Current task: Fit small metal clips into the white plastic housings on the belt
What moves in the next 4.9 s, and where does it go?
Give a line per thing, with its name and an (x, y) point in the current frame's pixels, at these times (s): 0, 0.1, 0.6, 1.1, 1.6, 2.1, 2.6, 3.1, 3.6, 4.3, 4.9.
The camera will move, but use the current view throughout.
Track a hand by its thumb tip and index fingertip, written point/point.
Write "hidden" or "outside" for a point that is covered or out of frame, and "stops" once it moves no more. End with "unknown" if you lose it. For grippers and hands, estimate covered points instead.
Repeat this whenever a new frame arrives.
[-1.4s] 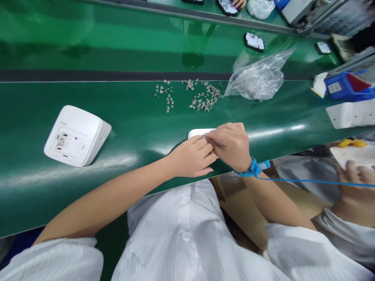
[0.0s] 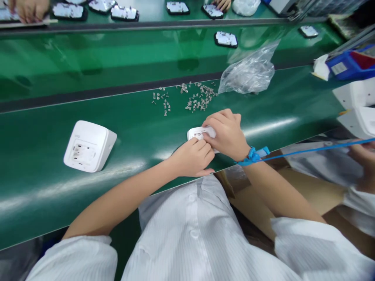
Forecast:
white plastic housing: (89, 147) (89, 147) (89, 147) (89, 147) outside outside stops
white plastic housing: (202, 137) (203, 139) (198, 145) (129, 150) (35, 136) (31, 134) (40, 134) stops
white plastic housing: hidden hidden hidden hidden hidden (274, 121) (274, 121) (274, 114) (226, 134) (218, 144) (218, 142)
left hand: (213, 170)/(208, 152) (213, 171)/(208, 152) (204, 186)/(197, 159) (144, 175)/(134, 158) (61, 143)/(43, 141) (57, 142)/(34, 140) (137, 132)/(140, 132) (194, 135)/(192, 138) (205, 155)/(213, 135) (205, 167)/(213, 156) (206, 162)/(212, 154)

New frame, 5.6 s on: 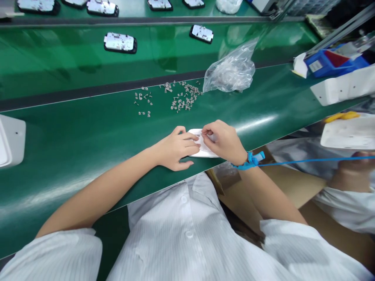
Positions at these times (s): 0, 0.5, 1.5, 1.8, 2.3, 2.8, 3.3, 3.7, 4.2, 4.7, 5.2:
white plastic housing: (202, 143) (201, 143) (201, 143) (203, 144) (202, 142) (204, 150) (94, 154) (23, 137) (28, 135) stops
white plastic housing: hidden hidden (277, 121) (277, 121) (277, 121) (277, 121) (277, 121) (271, 111) (237, 128) (175, 149) (165, 152)
left hand: (192, 161)/(196, 155) (192, 162)/(195, 155) (193, 164)/(197, 157) (195, 166)/(196, 157) (196, 167)/(195, 156) (194, 178)/(193, 166) (97, 180)/(106, 173) (40, 159)/(29, 148) (123, 121)/(124, 114) (138, 117)/(139, 116) (167, 148)/(166, 151)
right hand: (206, 134)/(203, 136) (206, 135)/(202, 141) (204, 138)/(201, 143) (208, 135)/(203, 138) (203, 135)/(203, 127) (207, 134)/(213, 128) (208, 133)/(212, 131) (240, 118)/(251, 115) (201, 135)/(208, 126) (184, 147)/(185, 138) (170, 142)/(166, 144)

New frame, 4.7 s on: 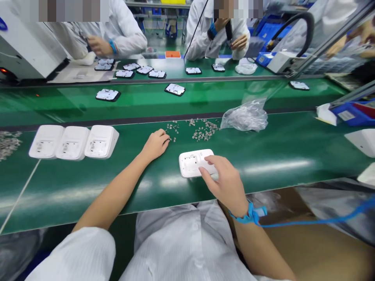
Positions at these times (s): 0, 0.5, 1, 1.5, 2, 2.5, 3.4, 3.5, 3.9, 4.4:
white plastic housing: (197, 163) (189, 166) (187, 165) (189, 167) (188, 164) (189, 163) (194, 175) (185, 192) (134, 153) (126, 142)
left hand: (168, 140)/(169, 139) (188, 166)/(187, 170) (183, 156)/(182, 157) (189, 164)/(185, 163) (190, 165)/(189, 164) (191, 164)/(187, 165) (197, 213)/(197, 199) (184, 218)/(185, 215) (129, 163)/(133, 163) (137, 154)/(125, 149)
right hand: (203, 167)/(204, 160) (192, 161)/(188, 163) (193, 156)/(194, 158) (193, 156)/(195, 158) (194, 158)/(195, 160) (193, 161)/(195, 166) (220, 143)/(221, 144) (220, 144)/(219, 145) (213, 150)/(213, 150) (213, 151)/(213, 151)

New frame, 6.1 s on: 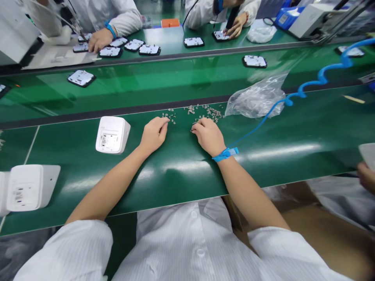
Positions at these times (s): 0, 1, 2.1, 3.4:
right hand: (195, 129)/(193, 132) (188, 132)/(187, 135) (195, 129)/(192, 132) (186, 134)/(184, 136)

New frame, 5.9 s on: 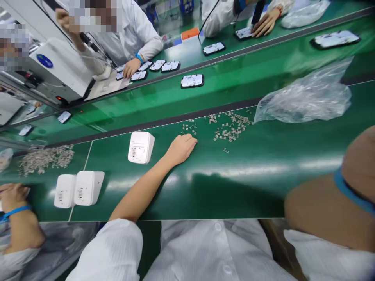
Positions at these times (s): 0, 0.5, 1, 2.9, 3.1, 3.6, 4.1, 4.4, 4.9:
left hand: (195, 142)/(195, 143) (195, 143)/(195, 143) (194, 142)/(195, 142) (188, 138)/(189, 138) (187, 137)/(187, 135) (183, 134)/(185, 128) (181, 131)/(185, 130) (183, 131)/(183, 130) (183, 133)/(182, 129)

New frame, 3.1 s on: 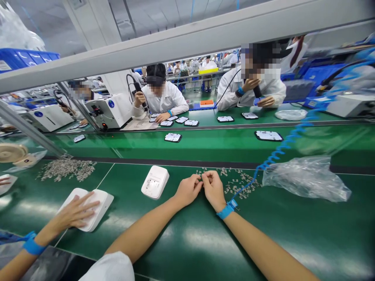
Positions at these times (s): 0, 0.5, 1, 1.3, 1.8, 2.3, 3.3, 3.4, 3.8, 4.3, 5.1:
white plastic housing: hidden hidden hidden hidden hidden hidden hidden hidden hidden outside (255, 233)
left hand: (201, 182)/(201, 180) (198, 178)/(200, 174) (197, 176)/(200, 175) (198, 175)/(198, 175) (198, 177)/(196, 173) (198, 177)/(198, 174) (196, 174)/(197, 176) (197, 174)/(197, 177) (198, 176)/(198, 177) (203, 181)/(202, 181) unknown
right hand: (203, 174)/(204, 176) (198, 174)/(201, 176) (197, 174)/(201, 176) (200, 173)/(201, 173) (201, 172)/(201, 172) (201, 172)/(199, 172) (200, 173)/(197, 173) (201, 174)/(198, 174) (205, 176)/(201, 179) (291, 241)/(285, 234) (263, 231)/(255, 228)

